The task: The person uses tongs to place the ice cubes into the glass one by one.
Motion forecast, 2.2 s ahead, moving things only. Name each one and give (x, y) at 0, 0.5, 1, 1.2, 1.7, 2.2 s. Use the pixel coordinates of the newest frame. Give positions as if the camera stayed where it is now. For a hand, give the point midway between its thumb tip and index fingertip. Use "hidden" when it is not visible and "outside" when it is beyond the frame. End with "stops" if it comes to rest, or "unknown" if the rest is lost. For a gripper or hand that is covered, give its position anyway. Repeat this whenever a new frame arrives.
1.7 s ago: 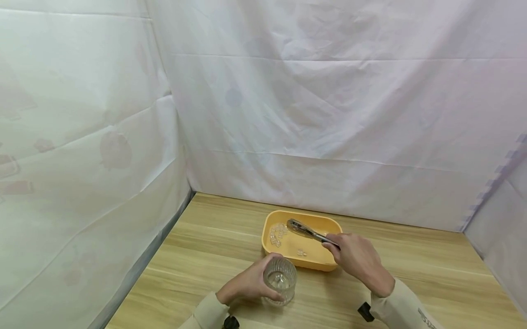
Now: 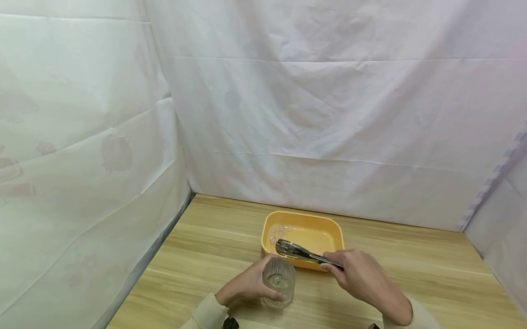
metal tongs: (307, 255) (306, 258) (306, 260) (306, 260) (308, 257) (313, 244)
right hand: (327, 273) (324, 278) (324, 279) (324, 279) (326, 277) (324, 262)

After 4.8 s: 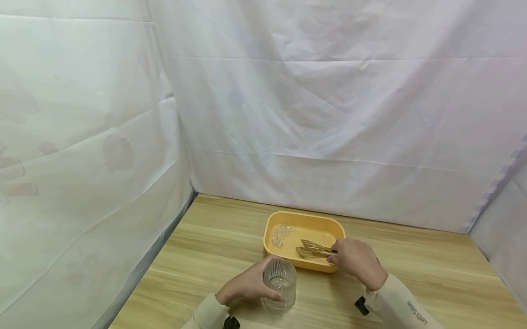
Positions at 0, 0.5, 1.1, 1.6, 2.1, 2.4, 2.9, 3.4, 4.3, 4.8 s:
metal tongs: (318, 250) (318, 247) (317, 244) (318, 239) (318, 235) (318, 233) (318, 232) (317, 232) (314, 238) (311, 245)
clear ice cube: (302, 251) (303, 244) (301, 241) (301, 235) (301, 230) (300, 227) (299, 226) (298, 225) (289, 229) (284, 238)
right hand: (334, 266) (333, 262) (331, 259) (333, 255) (333, 252) (333, 250) (334, 249) (334, 249) (331, 257) (330, 264)

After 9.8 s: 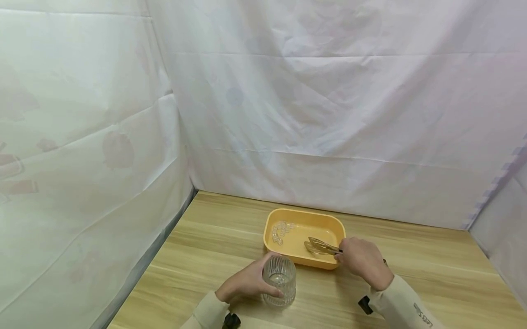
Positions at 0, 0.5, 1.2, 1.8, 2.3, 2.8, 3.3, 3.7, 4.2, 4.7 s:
metal tongs: (325, 249) (326, 243) (322, 241) (321, 238) (322, 228) (322, 225) (320, 225) (319, 225) (316, 228) (312, 236)
clear ice cube: (311, 245) (312, 239) (308, 237) (308, 233) (306, 220) (305, 215) (301, 214) (298, 214) (294, 217) (288, 225)
right hand: (342, 265) (343, 259) (338, 257) (336, 252) (334, 241) (335, 241) (332, 240) (332, 243) (331, 247) (332, 255)

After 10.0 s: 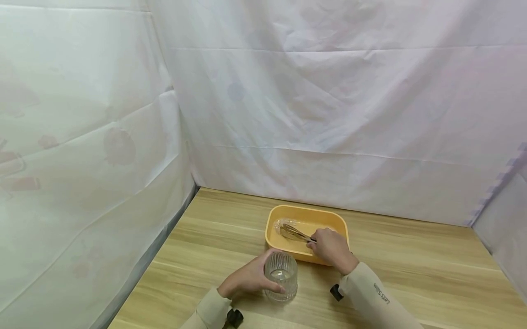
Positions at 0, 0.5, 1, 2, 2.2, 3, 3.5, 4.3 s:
metal tongs: (300, 235) (300, 236) (302, 233) (313, 230) (315, 229) (319, 226) (319, 226) (317, 232)
clear ice cube: (284, 230) (285, 230) (287, 227) (295, 222) (296, 220) (298, 215) (296, 215) (291, 220)
right hand: (312, 250) (311, 249) (314, 249) (325, 247) (328, 247) (332, 245) (332, 245) (328, 249)

